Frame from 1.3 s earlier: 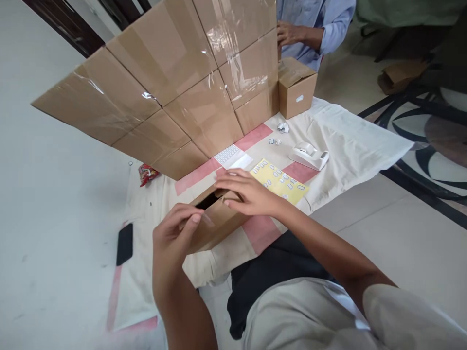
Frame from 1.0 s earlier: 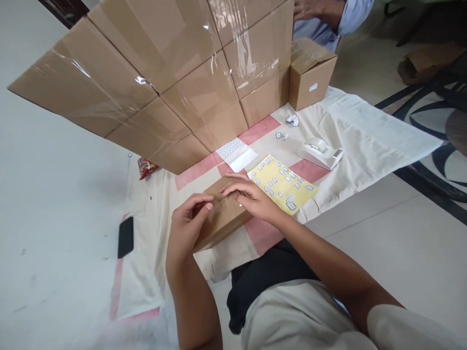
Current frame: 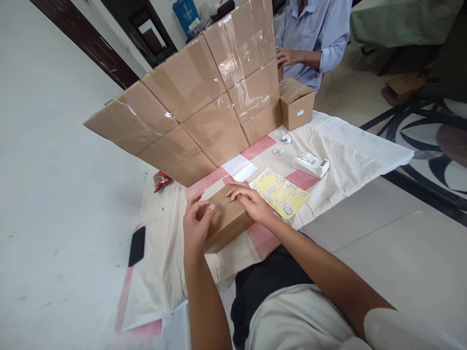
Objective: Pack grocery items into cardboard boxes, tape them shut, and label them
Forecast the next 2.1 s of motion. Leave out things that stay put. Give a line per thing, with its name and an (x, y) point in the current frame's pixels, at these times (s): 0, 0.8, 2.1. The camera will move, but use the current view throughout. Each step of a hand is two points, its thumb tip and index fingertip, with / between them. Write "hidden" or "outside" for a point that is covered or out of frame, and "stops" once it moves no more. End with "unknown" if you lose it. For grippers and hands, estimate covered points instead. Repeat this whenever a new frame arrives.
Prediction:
left hand: (215, 205)/(214, 207) (222, 210)/(223, 208) (225, 209)/(212, 192)

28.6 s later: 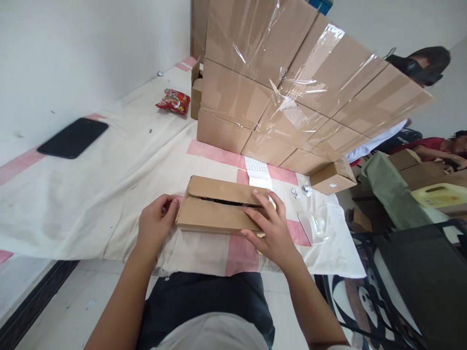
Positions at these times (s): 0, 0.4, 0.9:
left hand: (178, 202)/(179, 205) (179, 204)/(182, 202) (231, 234)/(248, 213)
right hand: (242, 229)/(245, 212) (240, 229)/(243, 215) (235, 235)/(242, 215)

